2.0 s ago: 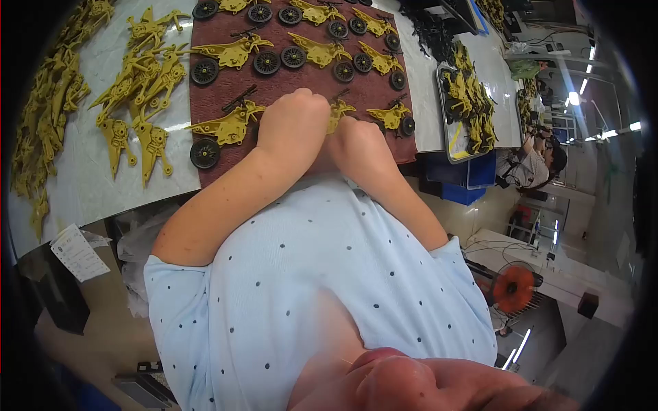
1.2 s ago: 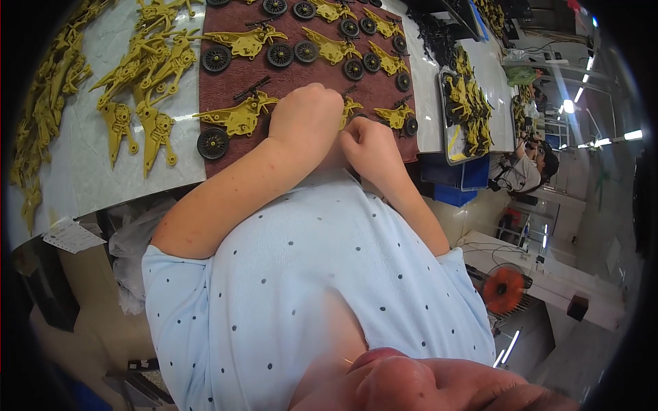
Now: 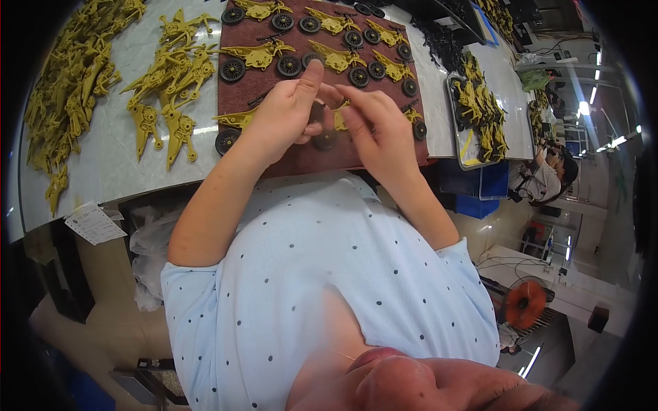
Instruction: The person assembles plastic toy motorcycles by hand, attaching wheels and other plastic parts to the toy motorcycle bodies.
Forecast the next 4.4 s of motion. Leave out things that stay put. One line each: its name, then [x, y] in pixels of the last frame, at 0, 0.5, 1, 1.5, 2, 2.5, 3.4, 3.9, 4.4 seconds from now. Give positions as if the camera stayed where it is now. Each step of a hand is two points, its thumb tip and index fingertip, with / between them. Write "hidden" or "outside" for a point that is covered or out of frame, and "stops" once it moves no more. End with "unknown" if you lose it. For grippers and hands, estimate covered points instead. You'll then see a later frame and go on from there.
bunch of small black plastic parts: [317, 113] [292, 120] hidden hidden hidden hidden hidden hidden [242, 98]
left hand: [316, 59]/[339, 100] [286, 71]/[317, 102] [251, 91]/[252, 92] [240, 119]/[232, 117] [242, 121]/[236, 117] [246, 119]/[235, 119] [248, 120]/[241, 120] [240, 90]/[236, 90] [234, 49]/[250, 66]
right hand: [350, 109]/[348, 93] [311, 112]/[310, 100] [308, 95]/[298, 84] [290, 123]/[287, 105] [278, 145]/[281, 139] [279, 145]/[285, 142] [277, 138]/[286, 136] [282, 122]/[292, 123] [261, 104]/[257, 90]

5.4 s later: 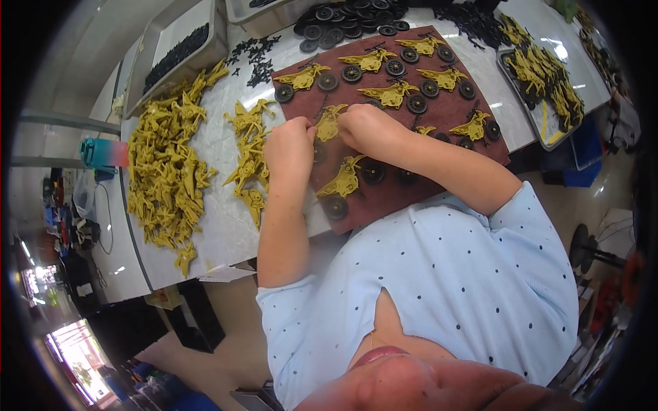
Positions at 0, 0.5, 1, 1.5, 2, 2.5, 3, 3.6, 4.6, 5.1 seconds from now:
left hand: [313, 129]/[307, 127] [316, 129]/[310, 130] [313, 131]/[314, 129] [317, 128]/[311, 127] [316, 129]/[310, 128] [317, 127]/[311, 125] [317, 126]/[311, 126] [317, 125]/[312, 124] [316, 127]/[309, 125] [325, 86]/[360, 111]
right hand: [345, 134]/[350, 134] [348, 135]/[351, 135] [343, 132]/[357, 134] [339, 135]/[358, 135] [344, 144]/[357, 137] [352, 126]/[354, 119] [352, 133]/[351, 129] [346, 127]/[354, 130] [345, 132]/[352, 130] [365, 128]/[350, 118]

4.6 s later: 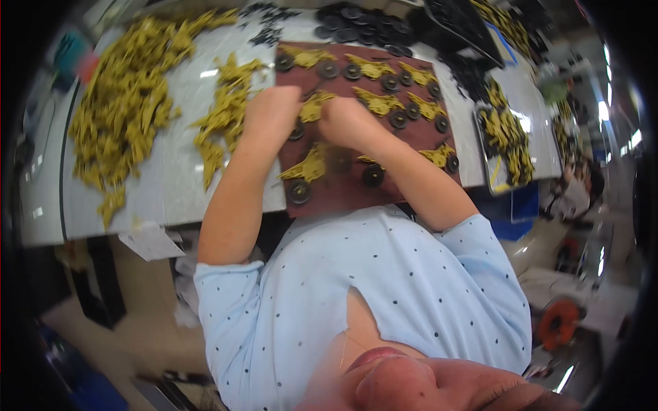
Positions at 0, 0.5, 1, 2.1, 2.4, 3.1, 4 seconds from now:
bunch of small black plastic parts: hidden [341, 118] [377, 117] hidden hidden hidden [434, 91]
left hand: [300, 105]/[294, 101] [347, 66]/[357, 104] [387, 73]/[390, 108] [365, 100]/[355, 96] [361, 100]/[352, 98] [363, 101]/[353, 97] [450, 61]/[440, 91]
right hand: [325, 120]/[330, 121] [360, 119]/[350, 105] [383, 126]/[379, 113] [404, 109]/[399, 101] [387, 118]/[384, 112] [381, 117]/[383, 117] [435, 98]/[433, 89]

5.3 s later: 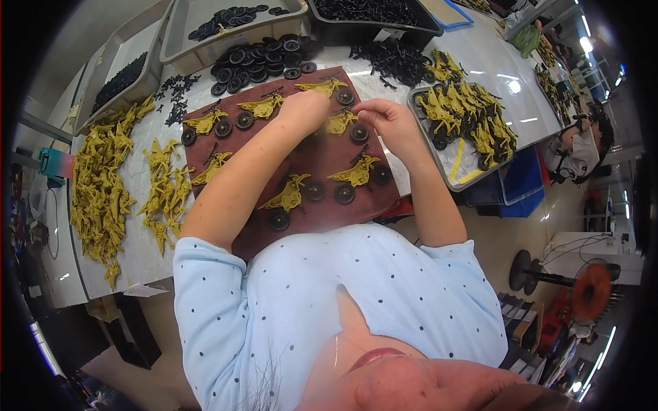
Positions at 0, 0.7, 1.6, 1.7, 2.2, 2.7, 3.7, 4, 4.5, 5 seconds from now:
right hand: [363, 115]/[356, 108] [358, 138]/[358, 134] [359, 135]/[359, 135] [358, 136]/[358, 133] [358, 133]/[361, 136] [353, 123]/[354, 120] [349, 91]/[345, 80] [343, 93]/[340, 88] [337, 94]/[339, 96] [336, 97]/[340, 98]

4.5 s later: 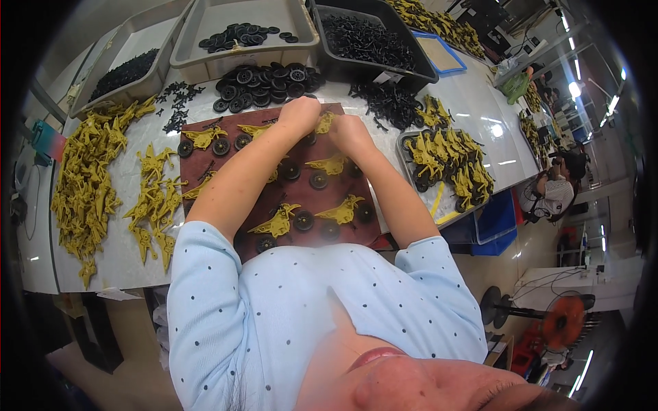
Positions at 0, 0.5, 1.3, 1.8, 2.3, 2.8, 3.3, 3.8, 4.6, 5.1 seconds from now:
left hand: [314, 118]/[310, 115] [314, 118]/[312, 114] [319, 72]/[320, 107] [291, 76]/[300, 109] [263, 129]/[257, 124] [264, 124]/[257, 122] [263, 124]/[258, 121] [258, 120]/[250, 117] [274, 160]/[272, 157] [270, 165]/[264, 160]
right hand: [332, 130]/[333, 131] [331, 132]/[334, 133] [322, 104]/[316, 104] [301, 105]/[297, 104] [289, 128]/[287, 123] [276, 136]/[275, 132] [273, 134]/[274, 131] [273, 137]/[279, 133] [274, 138]/[279, 133] [280, 138]/[285, 130]

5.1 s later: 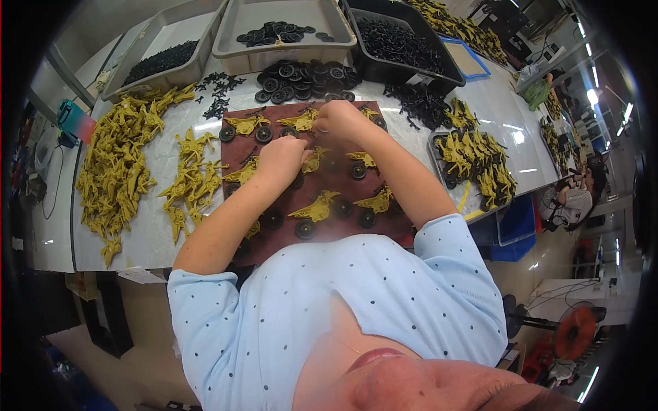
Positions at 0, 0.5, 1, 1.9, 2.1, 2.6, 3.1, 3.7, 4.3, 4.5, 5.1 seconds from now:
left hand: [311, 155]/[304, 150] [308, 172]/[306, 167] [311, 173]/[302, 174] [307, 174]/[306, 172] [309, 172]/[306, 171] [311, 171]/[308, 169] [307, 141]/[304, 153] [267, 117]/[293, 128] [245, 126]/[238, 120] [244, 127]/[233, 123] [246, 125]/[240, 123]
right hand: [319, 131]/[324, 124] [318, 147]/[314, 141] [321, 149]/[320, 142] [321, 147]/[317, 146] [321, 147]/[318, 144] [318, 146]/[313, 144] [322, 136]/[319, 131] [279, 141]/[278, 136] [276, 122]/[270, 117] [271, 119]/[268, 120] [261, 133]/[261, 132]

